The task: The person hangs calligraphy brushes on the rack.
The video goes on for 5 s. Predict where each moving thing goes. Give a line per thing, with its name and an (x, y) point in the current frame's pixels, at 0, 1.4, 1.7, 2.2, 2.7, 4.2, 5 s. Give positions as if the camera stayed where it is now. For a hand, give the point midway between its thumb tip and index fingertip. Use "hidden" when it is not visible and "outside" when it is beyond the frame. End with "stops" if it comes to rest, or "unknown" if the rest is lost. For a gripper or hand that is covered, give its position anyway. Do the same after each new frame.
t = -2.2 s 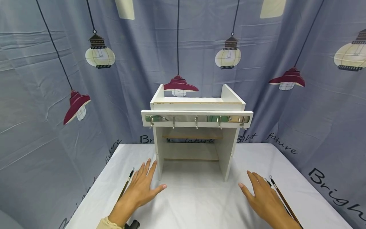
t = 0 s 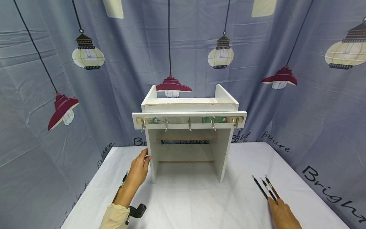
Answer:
black calligraphy brush: (264, 193) (265, 194) (265, 192) (264, 182) (264, 175) (257, 165) (253, 164)
right hand: (277, 207) (277, 205) (276, 203) (274, 193) (273, 187) (266, 177) (263, 176)

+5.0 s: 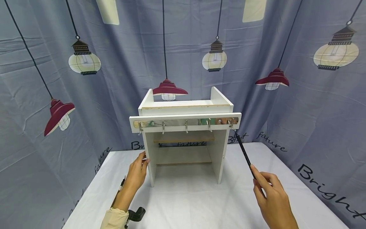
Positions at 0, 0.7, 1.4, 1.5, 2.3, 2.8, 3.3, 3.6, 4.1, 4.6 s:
black calligraphy brush: (249, 163) (247, 162) (244, 161) (243, 161) (237, 160) (235, 159) (232, 158) (231, 157) stops
right hand: (258, 174) (257, 174) (252, 171) (252, 171) (243, 169) (240, 167) (238, 165) (236, 162) stops

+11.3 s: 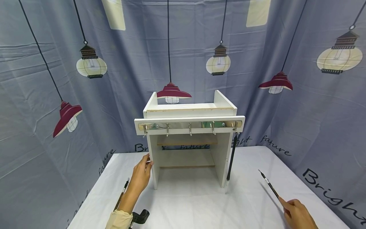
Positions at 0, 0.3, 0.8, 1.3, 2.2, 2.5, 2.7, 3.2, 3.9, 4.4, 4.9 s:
black calligraphy brush with white band: hidden (276, 192) (273, 184) (272, 179) (264, 173) (256, 171) (251, 170) (242, 168) (236, 167) (234, 167) (232, 166)

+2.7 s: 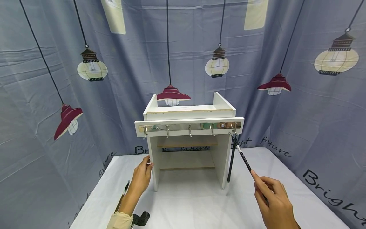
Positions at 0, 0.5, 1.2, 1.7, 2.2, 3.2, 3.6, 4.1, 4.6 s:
black calligraphy brush with white band: (250, 170) (242, 169) (236, 168) (234, 168) (231, 167) (224, 166) (220, 165) (216, 164) (213, 164)
right hand: (259, 179) (251, 178) (246, 177) (242, 178) (241, 178) (232, 179) (227, 177) (222, 174) (217, 171)

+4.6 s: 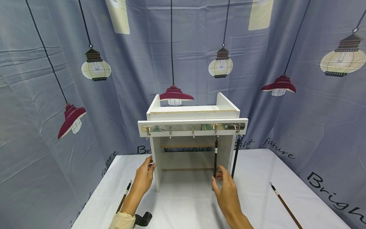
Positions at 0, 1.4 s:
right hand: (220, 172) (260, 182)

